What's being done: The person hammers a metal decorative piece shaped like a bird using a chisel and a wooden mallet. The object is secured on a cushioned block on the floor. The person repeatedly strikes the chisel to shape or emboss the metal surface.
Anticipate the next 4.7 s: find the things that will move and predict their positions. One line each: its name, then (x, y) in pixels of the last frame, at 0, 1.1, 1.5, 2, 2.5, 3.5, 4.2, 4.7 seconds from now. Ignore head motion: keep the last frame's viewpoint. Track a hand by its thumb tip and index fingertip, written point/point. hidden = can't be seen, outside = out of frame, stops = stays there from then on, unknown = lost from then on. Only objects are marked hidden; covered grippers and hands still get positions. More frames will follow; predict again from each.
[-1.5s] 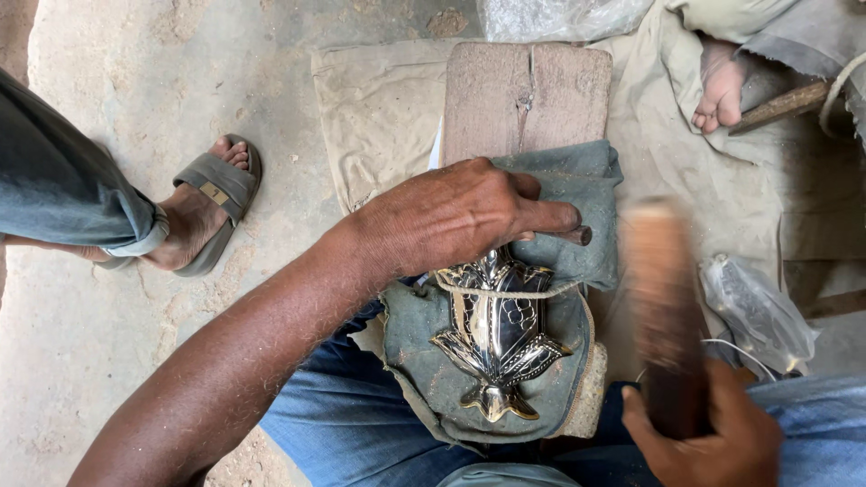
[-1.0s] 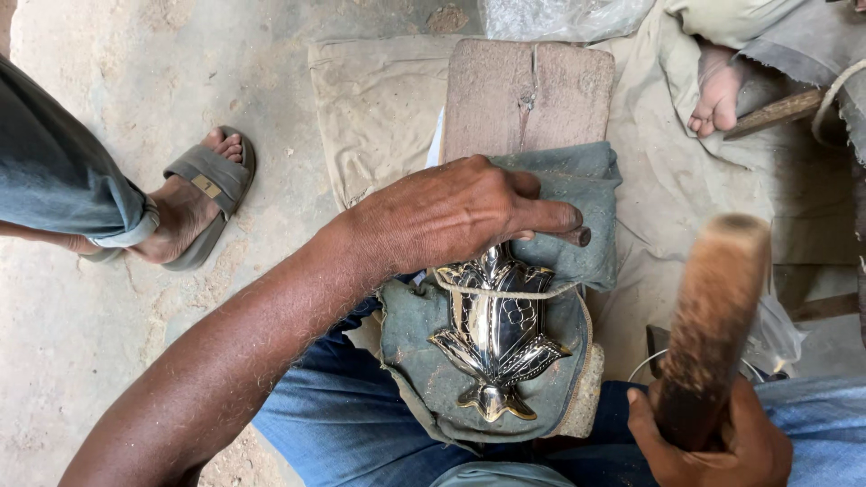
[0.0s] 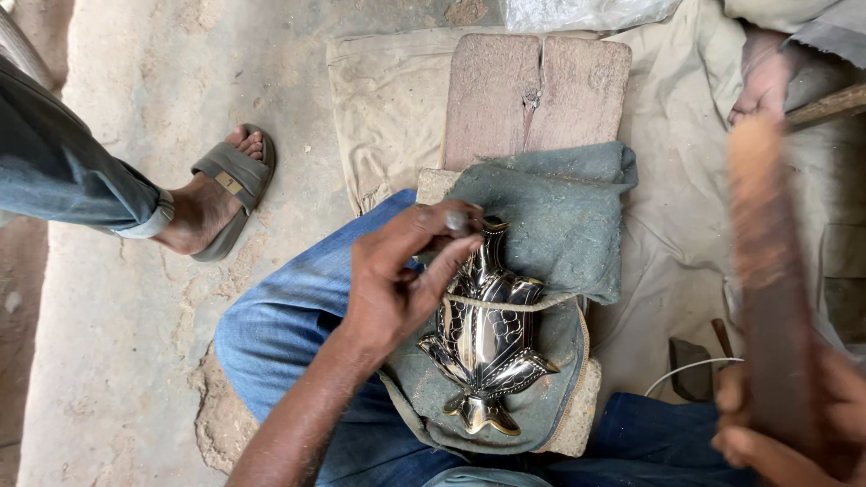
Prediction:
wooden mallet stick: (774, 291) (634, 246) (644, 247) (625, 237) (616, 230) (792, 102) (821, 116) (633, 201)
small steel chisel: (456, 227) hidden hidden hidden hidden (469, 220) (445, 226) (471, 239)
left hand: (476, 243)/(469, 217) (472, 239)/(482, 196) (474, 235)/(477, 203) (478, 237)/(477, 207) (487, 238)/(481, 206) (485, 238)/(468, 207) (474, 244)/(445, 226) (492, 253)/(475, 225)
right hand: (707, 427)/(732, 366) (752, 303)/(760, 237) (737, 290)/(747, 237) (732, 285)/(729, 219) (733, 269)/(725, 198) (717, 246)/(724, 169) (733, 257)/(733, 241) (741, 270)/(743, 211)

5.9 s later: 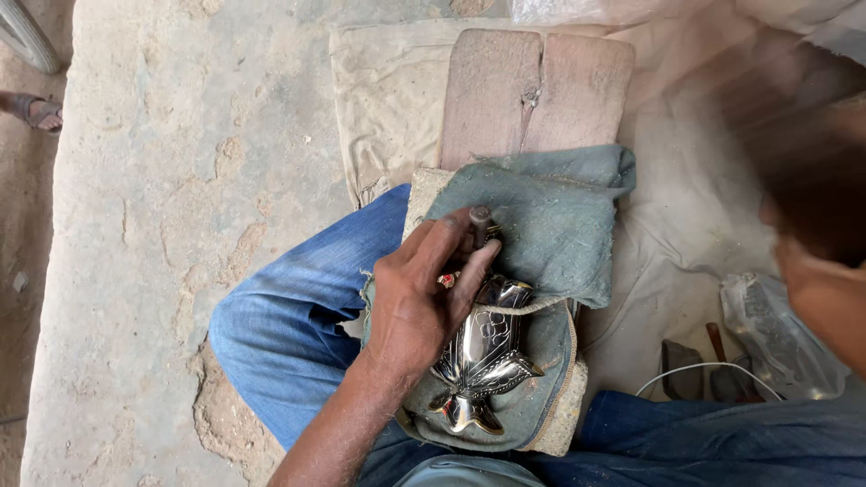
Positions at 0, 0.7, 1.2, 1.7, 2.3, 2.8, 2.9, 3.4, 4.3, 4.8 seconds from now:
wooden mallet stick: (785, 122) (848, 172) (774, 72) (729, 10) (862, 180) (655, 176) (738, 62) (714, 57) (682, 79) (667, 178)
small steel chisel: (480, 230) (477, 225) (499, 209) (440, 187) (479, 213) (489, 218) (491, 215) (497, 217) (505, 219) (503, 227)
left hand: (493, 255)/(476, 218) (494, 254)/(476, 211) (510, 232)/(497, 196) (470, 217)/(455, 196) (487, 251)/(480, 197) (492, 250)/(482, 202) (493, 252)/(485, 204) (499, 254)/(492, 200) (504, 262)/(497, 202) (502, 263)/(498, 205)
right hand: (733, 259)/(740, 233) (735, 233)/(755, 212) unknown

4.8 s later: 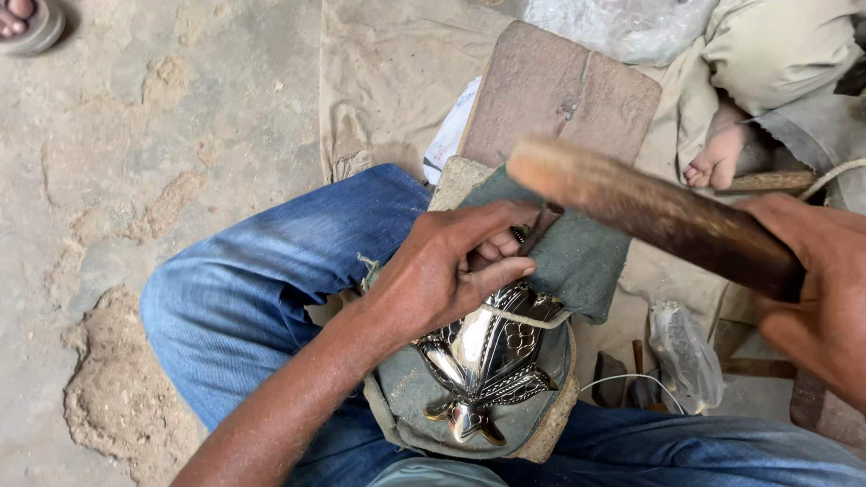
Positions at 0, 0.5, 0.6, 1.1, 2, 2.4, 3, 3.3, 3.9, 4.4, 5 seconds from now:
wooden mallet stick: (663, 219) (719, 196) (768, 176) (718, 228) outside (680, 196) (832, 214) (856, 239) outside outside outside
small steel chisel: (536, 233) (531, 233) (539, 230) (537, 236) (528, 224) (502, 226) (511, 222) (540, 223) (558, 233) (560, 237) (556, 231)
left hand: (525, 270)/(536, 209) (526, 268)/(536, 209) (527, 271)/(538, 211) (529, 270)/(538, 213) (531, 259)/(538, 202) (497, 257)/(500, 212) (507, 255)/(509, 214) (529, 265)/(552, 206) (542, 268)/(576, 211) stops
right hand: (748, 288)/(719, 218) (757, 253)/(737, 206) (754, 250)/(739, 205) (737, 243)/(733, 205) (703, 239)/(720, 214) (820, 281)/(786, 216) (743, 286)/(785, 240) (741, 352)/(776, 292) (802, 336)/(807, 320) (809, 342)/(864, 332) (810, 367)/(832, 335)

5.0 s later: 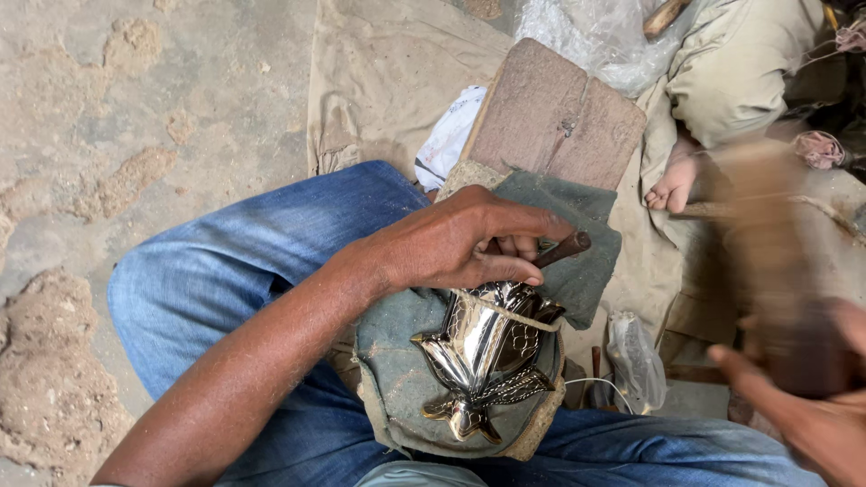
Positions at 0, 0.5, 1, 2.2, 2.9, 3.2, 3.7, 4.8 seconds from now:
wooden mallet stick: (782, 277) (734, 271) (722, 289) (720, 245) (829, 335) (836, 324) hidden (756, 404)
small steel chisel: (556, 253) (554, 250) (553, 243) (544, 235) (540, 236) (526, 220) (534, 224) (467, 173)
left hand: (542, 282)/(578, 233) (540, 279)/(572, 234) (539, 274)/(570, 225) (534, 261)/(558, 216) (534, 272)/(540, 228) (532, 256)/(526, 216) (532, 262)/(538, 211) (481, 227)/(478, 178)
right hand: (721, 382)/(737, 356) (732, 364)/(759, 337) (791, 370)/(795, 343) (780, 322)/(809, 305) (780, 309)/(797, 317) (783, 296)/(789, 301) unknown

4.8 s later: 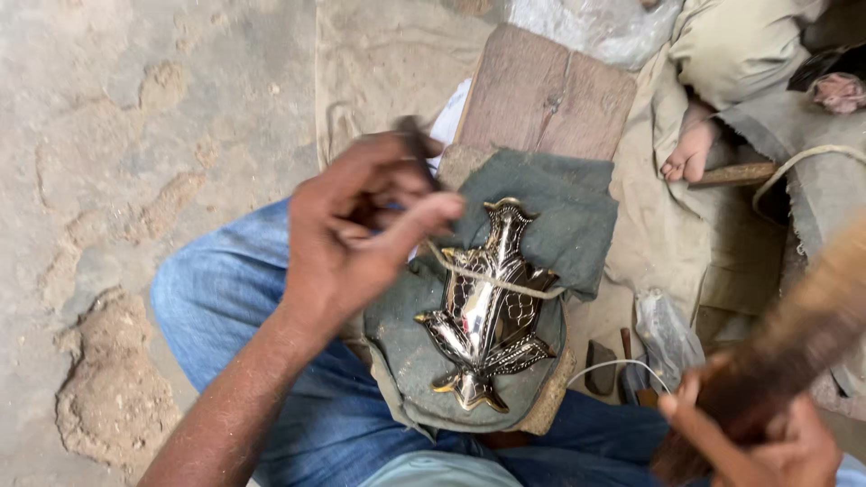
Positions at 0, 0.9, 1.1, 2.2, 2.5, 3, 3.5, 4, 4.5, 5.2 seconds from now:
wooden mallet stick: (778, 358) (609, 420) (615, 418) (591, 357) (631, 342) (625, 356) (612, 351) (610, 365) (618, 364) (605, 362)
small steel chisel: (425, 169) (401, 212) (404, 206) hidden hidden hidden hidden hidden (407, 183) (438, 119)
left hand: (445, 214)/(436, 173) (413, 226)/(405, 193) (416, 226)/(409, 190) (427, 155)/(434, 154) (426, 142)/(439, 144) (425, 146)/(440, 151) (413, 138)/(420, 149) (417, 140)/(422, 152) (428, 202)/(426, 191) (451, 131)/(455, 112)
right hand: (673, 408)/(708, 377) (547, 463)/(571, 412) (560, 455)/(576, 406) (575, 425)/(550, 385) (574, 409)/(576, 368) (600, 389)/(582, 357) (591, 386)/(571, 348) (554, 398)/(562, 359) (552, 391)/(575, 366) (531, 394)/(555, 369)

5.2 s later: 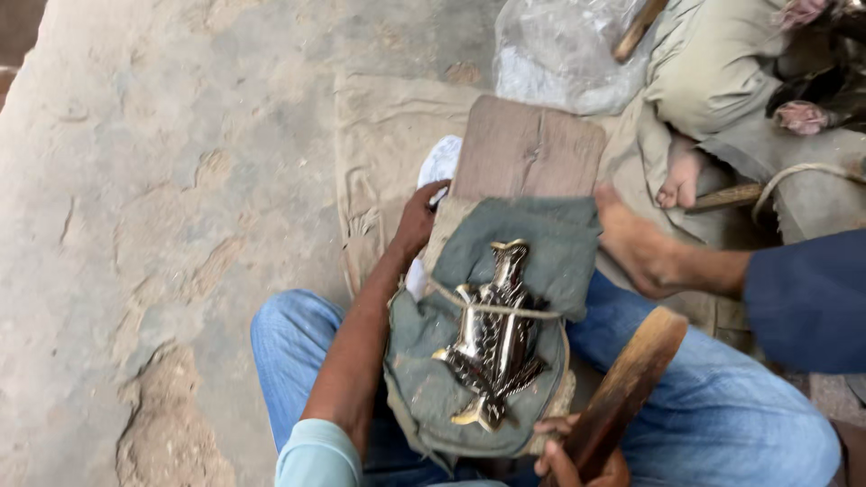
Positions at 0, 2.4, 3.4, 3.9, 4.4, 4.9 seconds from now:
wooden mallet stick: (620, 402) (644, 390) (684, 374) (634, 390) (610, 409) (632, 426)
white patterned cloth: (438, 165) (419, 216) (442, 231) (412, 211) (397, 234) (382, 268)
left hand: (449, 206)/(451, 189) (426, 253)/(413, 221) (461, 266)/(465, 266) (450, 231)/(451, 220) (451, 277)/(455, 259) (351, 314)/(353, 296)
right hand: (552, 441)/(573, 414) (563, 399)/(577, 367) (594, 410)/(613, 385) (576, 432)/(595, 405) (564, 444)/(572, 412) (580, 449)/(591, 417)

